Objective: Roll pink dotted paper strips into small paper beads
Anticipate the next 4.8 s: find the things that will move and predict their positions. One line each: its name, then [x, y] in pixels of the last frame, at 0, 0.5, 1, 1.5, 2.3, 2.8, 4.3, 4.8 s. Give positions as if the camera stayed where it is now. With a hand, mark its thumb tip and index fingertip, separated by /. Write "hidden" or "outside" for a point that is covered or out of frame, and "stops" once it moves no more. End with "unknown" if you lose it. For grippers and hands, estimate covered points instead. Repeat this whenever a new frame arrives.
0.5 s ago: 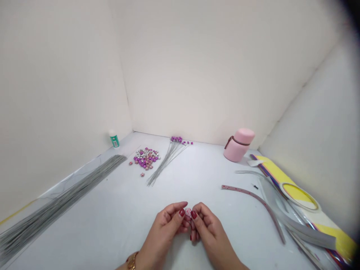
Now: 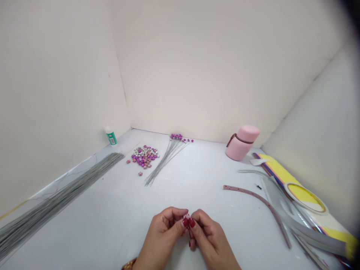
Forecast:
left hand: [190, 219]/[191, 219] [192, 222]/[192, 218] [188, 216]/[188, 218] [192, 223]/[193, 224] [187, 218]/[192, 223] [191, 223]/[194, 229] [191, 221]/[191, 224] [189, 218]/[189, 227]

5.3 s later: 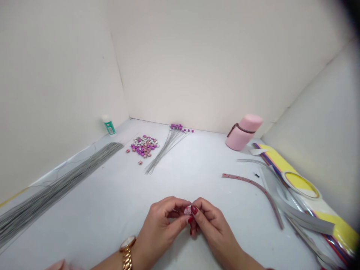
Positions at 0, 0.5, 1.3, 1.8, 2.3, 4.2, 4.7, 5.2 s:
small pink dotted paper bead: [188, 210] [189, 210] [190, 208] [188, 210] [189, 208] hidden [179, 203] [177, 201]
red-handled scissors: [310, 245] [310, 245] [310, 245] [310, 245] [310, 245] [310, 245] [316, 256] [277, 234]
left hand: [191, 216]/[195, 209] [190, 212]/[194, 213] [188, 205]/[191, 210] [189, 204]/[192, 211] [193, 209]/[194, 212] [190, 235]/[193, 234] [180, 204]/[181, 206] [174, 198]/[177, 202]
right hand: [194, 207]/[193, 220] [194, 206]/[194, 220] [192, 205]/[193, 218] [193, 209]/[191, 222] [194, 205]/[194, 219] [205, 224]/[199, 225] outside [253, 242]/[248, 214]

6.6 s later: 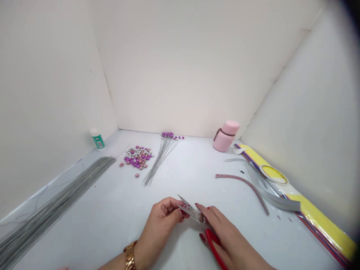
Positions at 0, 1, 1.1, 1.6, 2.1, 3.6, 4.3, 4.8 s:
small pink dotted paper bead: [184, 209] [185, 208] [186, 210] [191, 215] hidden [196, 228] stops
red-handled scissors: [205, 224] [258, 202] [282, 214] [344, 253] outside outside outside outside
left hand: [187, 209]/[187, 210] [188, 207]/[187, 207] [188, 208]/[188, 207] [192, 217]/[189, 210] [214, 242]/[213, 225] [200, 260]/outside [208, 261]/outside [201, 255]/outside
right hand: [208, 234]/[194, 207] [260, 212]/[250, 190] [287, 226]/[275, 201] [335, 261]/[326, 237] [274, 241]/[240, 217] outside [258, 269]/outside outside

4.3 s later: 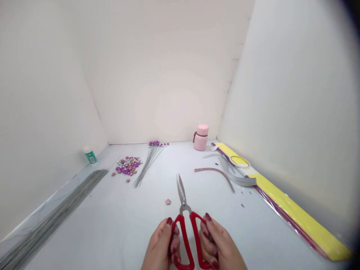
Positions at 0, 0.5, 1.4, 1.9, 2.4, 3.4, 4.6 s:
small pink dotted paper bead: [168, 202] [168, 202] [168, 202] [168, 202] [168, 202] hidden [177, 206]
red-handled scissors: [186, 214] [188, 224] [191, 229] [191, 231] [193, 231] hidden [242, 198]
left hand: [174, 217]/[177, 235] [169, 214]/[165, 237] [185, 230]/[182, 241] [188, 229]/[187, 247] [187, 231]/[185, 251] [169, 203]/[171, 204] [177, 204]/[180, 210]
right hand: [205, 215]/[204, 238] [213, 220]/[219, 246] [204, 236]/[199, 261] unknown

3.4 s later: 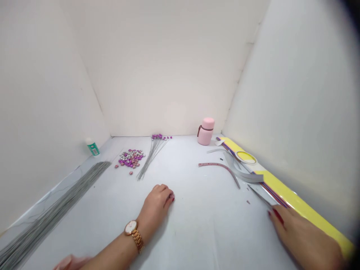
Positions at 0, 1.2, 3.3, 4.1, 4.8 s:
small pink dotted paper bead: hidden [183, 200] [173, 201] [171, 198] hidden
red-handled scissors: hidden [255, 197] [242, 206] [191, 206] [189, 210]
left hand: [174, 197]/[176, 198] [182, 198]/[186, 205] [174, 198]/[176, 196] [172, 197]/[171, 200] [175, 200]/[174, 204]

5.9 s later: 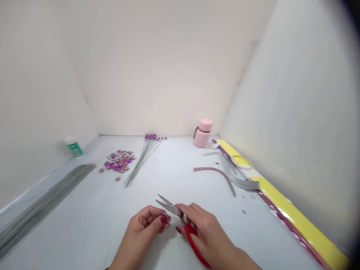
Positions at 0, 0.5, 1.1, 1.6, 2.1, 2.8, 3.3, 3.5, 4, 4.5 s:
red-handled scissors: [184, 221] [276, 221] [271, 220] stops
left hand: [168, 216]/[167, 218] [167, 218]/[164, 215] [162, 215]/[164, 218] [166, 215]/[171, 219] [166, 215]/[168, 219] [166, 220]/[170, 217] [162, 229]/[171, 221] [162, 227]/[171, 220] [162, 228]/[169, 223] [164, 219]/[169, 219]
right hand: [183, 226]/[175, 209] [286, 231]/[273, 213] [164, 221]/[164, 232] [168, 214]/[168, 229] [168, 215]/[168, 226] [170, 222]/[168, 228] [170, 223]/[167, 228] [170, 221]/[167, 228] [170, 224]/[165, 230] [169, 219]/[164, 217]

